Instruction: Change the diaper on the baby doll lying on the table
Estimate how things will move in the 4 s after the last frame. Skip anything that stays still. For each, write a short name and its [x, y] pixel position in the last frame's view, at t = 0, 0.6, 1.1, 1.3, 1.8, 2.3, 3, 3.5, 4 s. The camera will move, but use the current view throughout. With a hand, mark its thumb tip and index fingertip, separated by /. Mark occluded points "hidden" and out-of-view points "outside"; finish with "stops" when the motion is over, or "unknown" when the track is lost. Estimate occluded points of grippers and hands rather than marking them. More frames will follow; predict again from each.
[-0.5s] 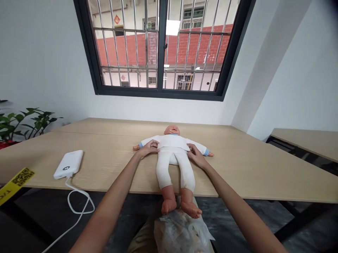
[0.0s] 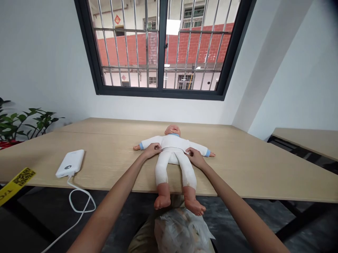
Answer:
white diaper with orange trim: [182, 231] [182, 231] [182, 231] [182, 231] [182, 231] [182, 231] [182, 231] [189, 229] [191, 231]
left hand: [163, 151]/[160, 150] [162, 148]/[160, 149] [163, 149]/[162, 145] [162, 149]/[161, 146] [159, 150]/[159, 146] [157, 148]/[158, 146] [160, 159]/[161, 161] [173, 249]/[184, 241] [187, 245]/[200, 239]
right hand: [185, 154]/[186, 153] [188, 150]/[188, 149] [190, 149]/[189, 148] [192, 150]/[192, 147] [191, 149]/[192, 149] [193, 150]/[192, 148] [190, 150]/[190, 149] [194, 149]/[191, 148] [194, 147]/[192, 148]

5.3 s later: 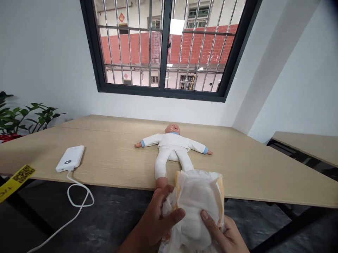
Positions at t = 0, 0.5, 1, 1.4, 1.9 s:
left hand: [181, 210]/[174, 189] [172, 219]/[173, 200] [170, 213]/[169, 190] [153, 186]/[150, 191] [149, 185]/[147, 184]

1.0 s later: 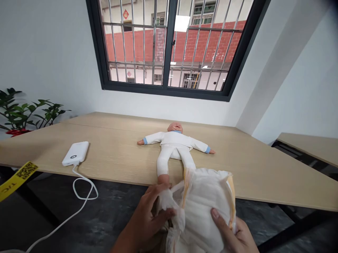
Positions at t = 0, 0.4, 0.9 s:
left hand: [173, 210]/[171, 187] [156, 183]/[153, 187] [153, 182]/[150, 181]

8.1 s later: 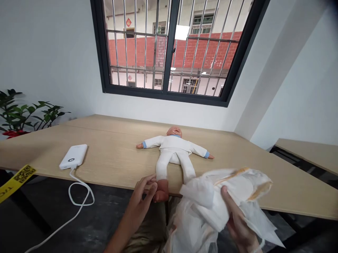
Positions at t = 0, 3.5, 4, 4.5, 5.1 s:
white diaper with orange trim: [214, 207] hidden [178, 178] stops
left hand: [159, 186]/[158, 178] [175, 154]/[182, 163] [172, 166]/[176, 173] stops

